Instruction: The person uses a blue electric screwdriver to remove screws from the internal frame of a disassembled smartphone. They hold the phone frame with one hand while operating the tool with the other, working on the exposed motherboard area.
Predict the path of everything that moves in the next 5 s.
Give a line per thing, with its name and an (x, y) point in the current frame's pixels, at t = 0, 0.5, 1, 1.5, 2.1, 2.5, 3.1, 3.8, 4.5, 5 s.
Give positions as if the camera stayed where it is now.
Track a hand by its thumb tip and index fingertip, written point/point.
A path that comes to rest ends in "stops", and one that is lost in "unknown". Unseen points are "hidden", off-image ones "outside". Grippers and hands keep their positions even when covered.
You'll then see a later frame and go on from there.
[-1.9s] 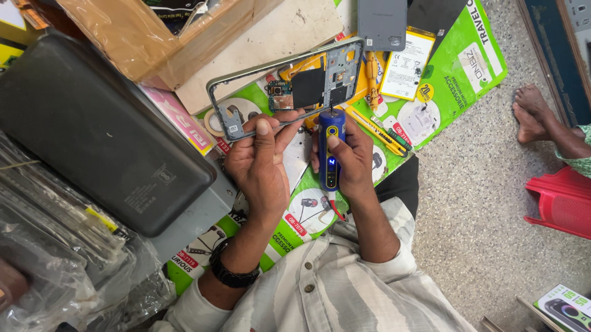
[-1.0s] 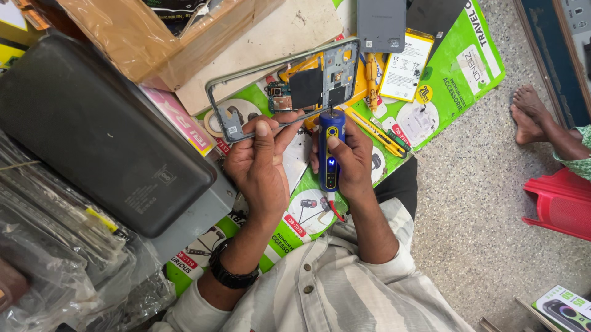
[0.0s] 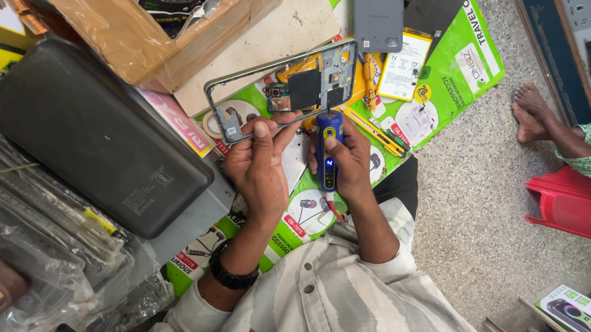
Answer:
right hand: (328, 141)/(316, 125) (335, 138)/(322, 124) (335, 137)/(323, 123) (336, 135)/(324, 121) (338, 135)/(325, 119) (340, 134)/(327, 118) (337, 135)/(324, 119) (336, 134)/(326, 115) stops

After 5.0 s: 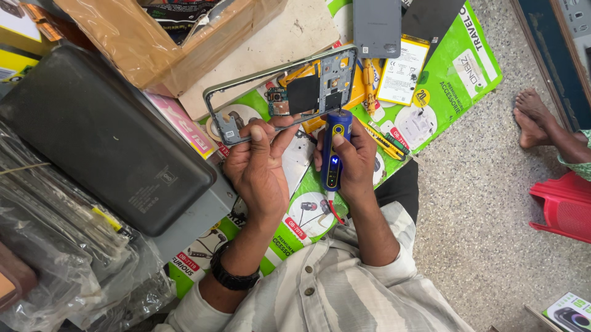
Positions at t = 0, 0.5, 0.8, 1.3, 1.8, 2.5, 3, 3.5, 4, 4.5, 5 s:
grey smartphone internal frame: (283, 94) (285, 95) (287, 101) (279, 116) (291, 112) (284, 110) stops
blue electric screwdriver: (336, 150) (333, 152) (337, 156) (341, 157) (344, 158) (346, 153) stops
left hand: (255, 129)/(270, 133) (258, 128)/(275, 132) (265, 134)/(279, 136) (262, 150)/(276, 150) (274, 147)/(289, 145) (263, 146)/(279, 145) (263, 145)/(279, 145) (264, 146)/(279, 144) (259, 146)/(274, 146) (260, 148)/(276, 149) (266, 151)/(277, 147)
right hand: (336, 137)/(326, 120) (330, 141)/(322, 130) (330, 143)/(325, 127) (331, 145)/(322, 132) (335, 146)/(326, 132) (337, 139)/(329, 125) (341, 137)/(333, 125) (334, 138)/(326, 124) (339, 136)/(330, 122) stops

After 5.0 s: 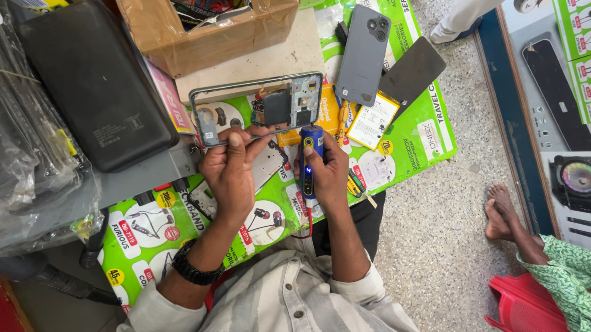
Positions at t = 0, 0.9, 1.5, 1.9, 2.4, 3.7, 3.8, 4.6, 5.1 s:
grey smartphone internal frame: (258, 108) (260, 108) (256, 108) (254, 109) (255, 109) (262, 124) (262, 123) (245, 98) (259, 89)
blue electric screwdriver: (311, 161) (309, 163) (313, 162) (312, 162) (313, 162) (335, 162) (334, 165) (314, 175) (292, 189)
left hand: (235, 137)/(246, 138) (237, 138)/(250, 138) (230, 136)/(244, 138) (230, 137)/(244, 138) (230, 137)/(244, 140) (222, 131)/(238, 135) (221, 132)/(244, 136) (235, 116)/(292, 83) (227, 104)/(303, 94)
right hand: (306, 146)/(303, 134) (303, 149)/(301, 135) (307, 147)/(305, 136) (306, 148)/(304, 135) (308, 148)/(305, 136) (320, 153)/(335, 136) (317, 156)/(334, 137) (310, 162)/(308, 148) (286, 194)/(277, 173)

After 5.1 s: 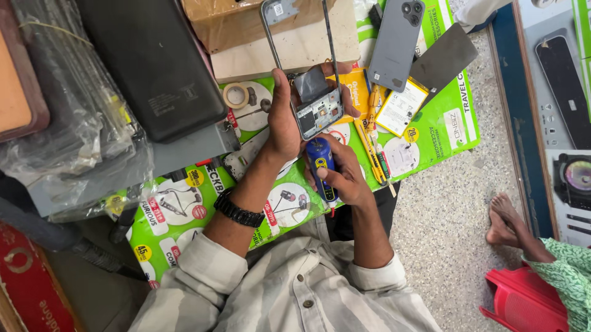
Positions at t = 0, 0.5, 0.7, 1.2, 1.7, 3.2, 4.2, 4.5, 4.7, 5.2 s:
grey smartphone internal frame: (303, 61) (296, 63) (286, 60) (307, 66) (300, 67) (294, 70) stops
left hand: (272, 73)/(345, 70) (264, 72)/(339, 80) (256, 70)/(329, 70) (281, 83)/(339, 88) (276, 92)/(340, 80) (276, 93)/(334, 78) (270, 88)/(333, 84) (271, 88)/(332, 78) (277, 89)/(335, 87) (272, 88)/(334, 86)

